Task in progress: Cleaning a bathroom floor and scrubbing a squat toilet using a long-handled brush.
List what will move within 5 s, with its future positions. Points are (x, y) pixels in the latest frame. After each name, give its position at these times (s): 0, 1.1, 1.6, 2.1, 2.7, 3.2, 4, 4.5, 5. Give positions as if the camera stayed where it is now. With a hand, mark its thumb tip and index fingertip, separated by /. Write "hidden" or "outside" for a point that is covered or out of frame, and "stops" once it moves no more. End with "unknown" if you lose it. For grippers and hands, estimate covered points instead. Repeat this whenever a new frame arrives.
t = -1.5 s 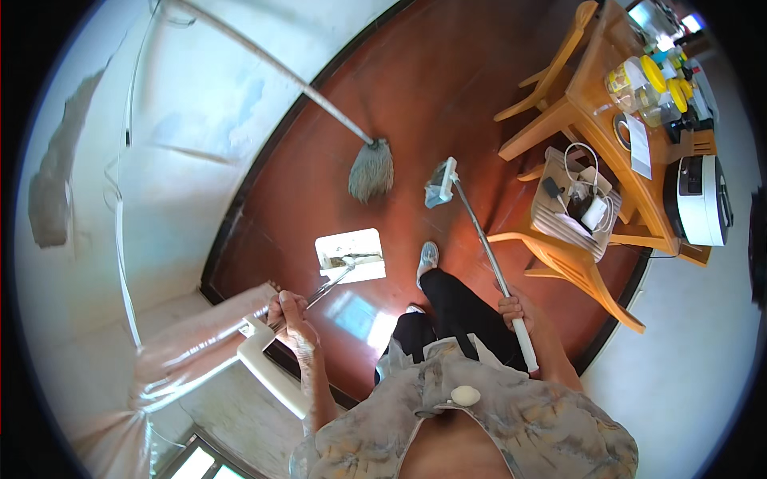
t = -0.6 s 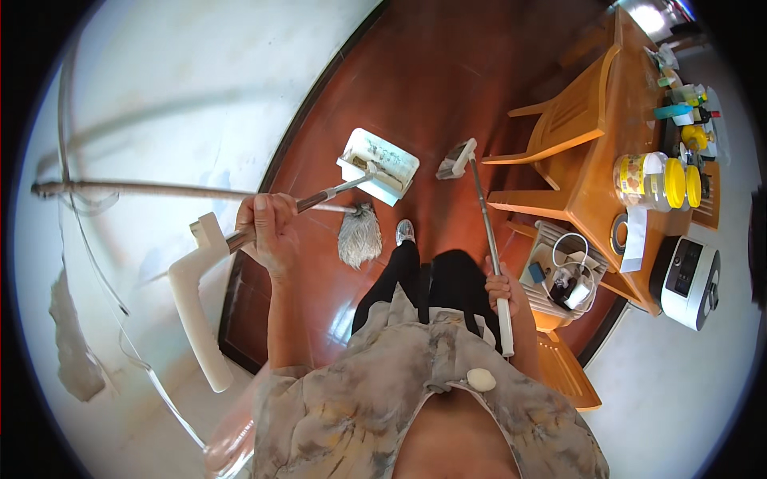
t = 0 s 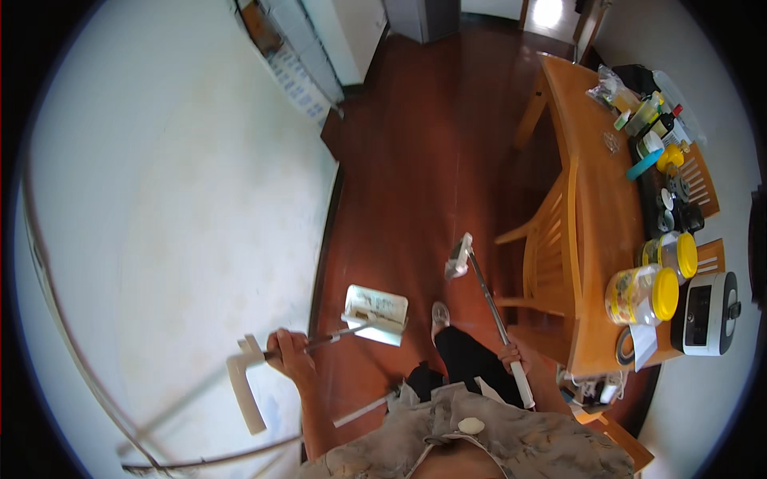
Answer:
white long-handled dustpan: (375, 315) (349, 54) (366, 36) (372, 19) (390, 7) (390, 2) (384, 6) stops
white broom with metal handle: (482, 283) (441, 102) (442, 65) (425, 35) (425, 14) (410, 7) (392, 9) stops
left hand: (279, 329)/(287, 343) (300, 57)/(303, 63) (320, 33)/(322, 36) (341, 18)/(342, 20) (366, 6)/(368, 8) (371, 1)/(373, 2) (377, 3)/(379, 6) stops
right hand: (510, 332)/(506, 337) (465, 130)/(456, 130) (458, 79)/(456, 81) (442, 42)/(439, 45) (440, 17)/(441, 22) (419, 8)/(420, 13) (393, 12)/(393, 14) stops

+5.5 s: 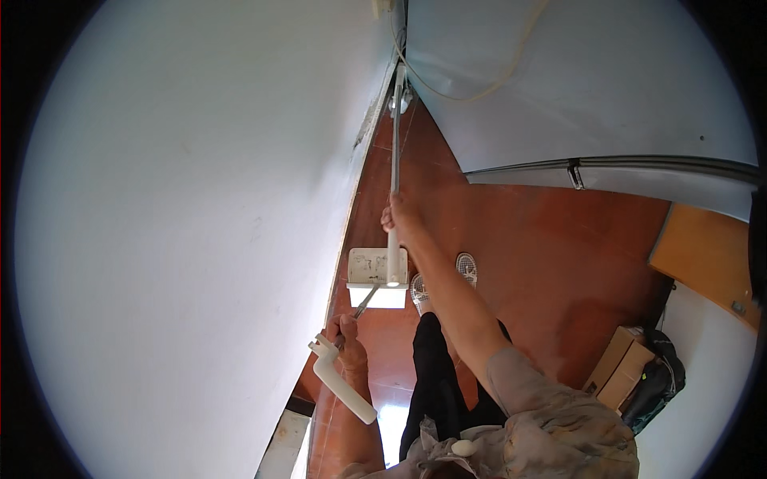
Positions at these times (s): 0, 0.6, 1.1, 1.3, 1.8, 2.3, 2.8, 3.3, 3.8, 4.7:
white broom with metal handle: (397, 152) (406, 205) (415, 186) (420, 209) (419, 170) (427, 189) (415, 177) (436, 216) (431, 212) (444, 196)
left hand: (343, 318)/(350, 325) (342, 314)/(350, 319) (343, 307)/(350, 313) (339, 301)/(347, 306) (344, 298)/(350, 305) (343, 295)/(349, 302) (347, 294)/(353, 299) (346, 286)/(353, 292) (341, 253)/(344, 259) (336, 243)/(339, 250)
right hand: (391, 193)/(390, 200) (423, 274)/(416, 278) (430, 242)/(425, 244) (450, 274)/(444, 273) (431, 221)/(424, 220) (449, 258)/(441, 254) (426, 221)/(417, 224) (472, 288)/(461, 290) (454, 262)/(448, 271) (486, 261)/(488, 242)

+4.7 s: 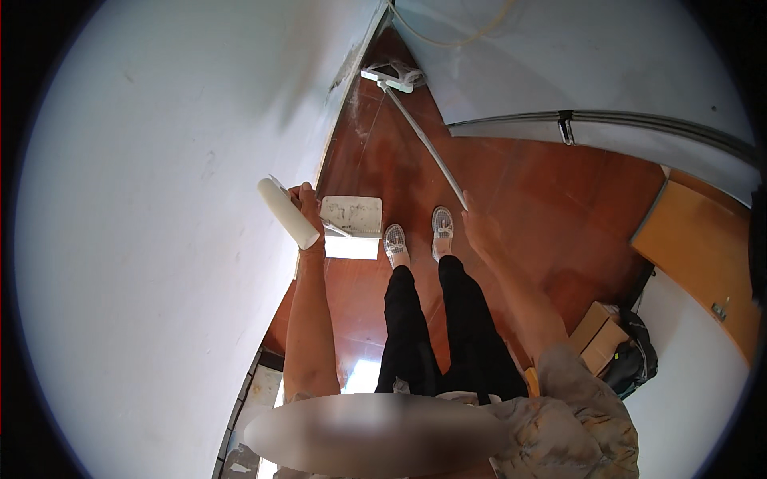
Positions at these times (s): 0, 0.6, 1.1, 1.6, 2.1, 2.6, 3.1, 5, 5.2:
white long-handled dustpan: (351, 228) (354, 227) (353, 231) (354, 231) (350, 236) (357, 235) (355, 235) (352, 251) (349, 261)
white broom with metal handle: (427, 141) (429, 173) (435, 151) (421, 176) (430, 200) (429, 219) (446, 195) (436, 223) (456, 203)
left hand: (305, 183)/(309, 191) (307, 185)/(311, 192) (305, 183)/(309, 191) (305, 185)/(310, 193) (308, 187)/(311, 194) (323, 159)/(326, 165) (319, 162)/(321, 168) (316, 199)/(323, 209) (306, 222)/(312, 230)
right hand: (467, 213)/(471, 193) (503, 229)/(502, 217) (504, 221)/(502, 202) (504, 232)/(493, 212) (520, 272)/(514, 250) (477, 279)/(477, 260) (499, 270)/(501, 250) (497, 307)/(497, 287) (494, 265)/(495, 246)

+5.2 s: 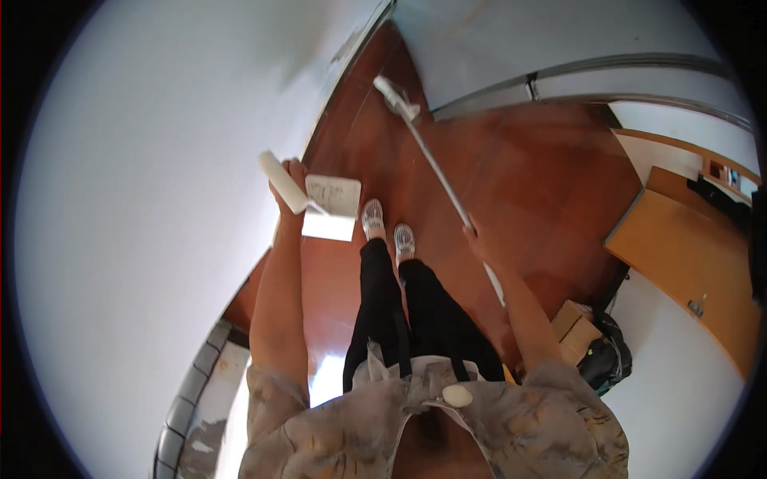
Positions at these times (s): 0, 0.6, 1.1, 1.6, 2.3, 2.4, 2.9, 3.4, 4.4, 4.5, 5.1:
white long-handled dustpan: (331, 207) (337, 242) (320, 265) (312, 281) (311, 295) (309, 298) (313, 301) (308, 310) (292, 349) (293, 351) (293, 357)
white broom with metal handle: (435, 166) (391, 257) (418, 183) (364, 249) (457, 230) (453, 230) (374, 300) (405, 232) (357, 288) (356, 298) (320, 304)
left hand: (296, 165)/(300, 174) (302, 163)/(308, 172) (275, 209)/(282, 219) (255, 242)/(263, 248) (263, 263)/(269, 270) (269, 262)/(275, 271) (269, 262)/(274, 266) (238, 299)/(247, 299) (251, 343)/(265, 346) (250, 341)/(262, 344) (245, 339)/(257, 342)
right hand: (469, 226)/(471, 209) (443, 291)/(440, 277) (442, 230)/(447, 214) (420, 298)/(420, 280) (481, 287)/(484, 271) (476, 285)/(480, 273) (437, 336)/(432, 323) (439, 272)/(442, 255) (414, 321)/(411, 306) (408, 327)/(405, 312) (378, 326)/(371, 312)

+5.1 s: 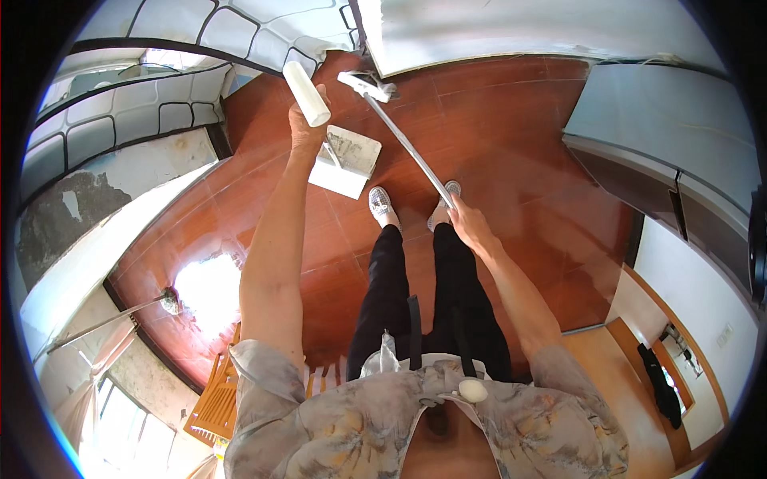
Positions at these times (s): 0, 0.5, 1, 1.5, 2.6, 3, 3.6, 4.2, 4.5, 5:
white long-handled dustpan: (345, 162) (343, 164) (334, 188) (321, 186) (252, 234) (226, 259) (146, 133) (125, 27) hidden hidden
white broom with metal handle: (409, 147) (427, 189) (418, 207) (409, 173) (335, 185) (250, 159) (177, 56) outside outside outside
left hand: (322, 87)/(323, 106) (321, 97)/(321, 109) (331, 133)/(332, 141) (294, 133)/(296, 146) (216, 290)/(234, 298) (197, 290)/(212, 301) (140, 151)/(147, 172) (113, 41)/(120, 47) unknown
right hand: (450, 215)/(452, 198) (485, 269)/(482, 250) (452, 273)/(452, 257) (453, 236)/(453, 219) (424, 251)/(420, 233) (315, 207)/(313, 194) (212, 87)/(224, 80) outside outside outside

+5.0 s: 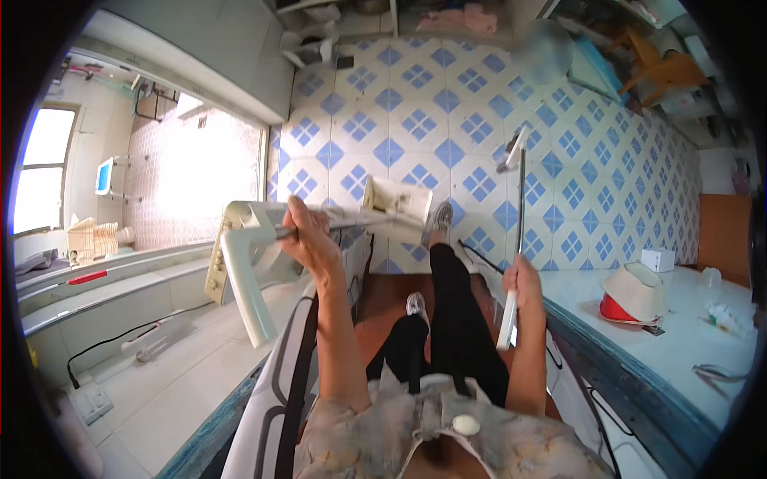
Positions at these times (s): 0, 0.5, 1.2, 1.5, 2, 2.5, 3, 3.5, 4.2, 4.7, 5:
white long-handled dustpan: (397, 208) (367, 73) (304, 4) outside outside outside (306, 3) (312, 11) (322, 25) (315, 26) (310, 34)
white broom with metal handle: (521, 206) (519, 122) (473, 42) (465, 33) (463, 28) (450, 20) (439, 19) (438, 17) (441, 19) (444, 20) (448, 19)
left hand: (290, 197)/(310, 224) (245, 99)/(263, 122) (240, 17)/(248, 26) outside outside outside (291, 13)/(291, 18) (304, 22)/(308, 27) (314, 42)/(318, 40) (301, 46)/(306, 44) (293, 59)/(298, 59)
right hand: (518, 251)/(518, 259) (532, 156)/(533, 164) (499, 66)/(503, 72) (488, 53)/(489, 58) (486, 40)/(484, 47) (474, 29)/(471, 35) (462, 25)/(460, 32) (458, 24)/(457, 28) (458, 26)/(457, 32) (463, 28)/(463, 34) (467, 27)/(468, 33)

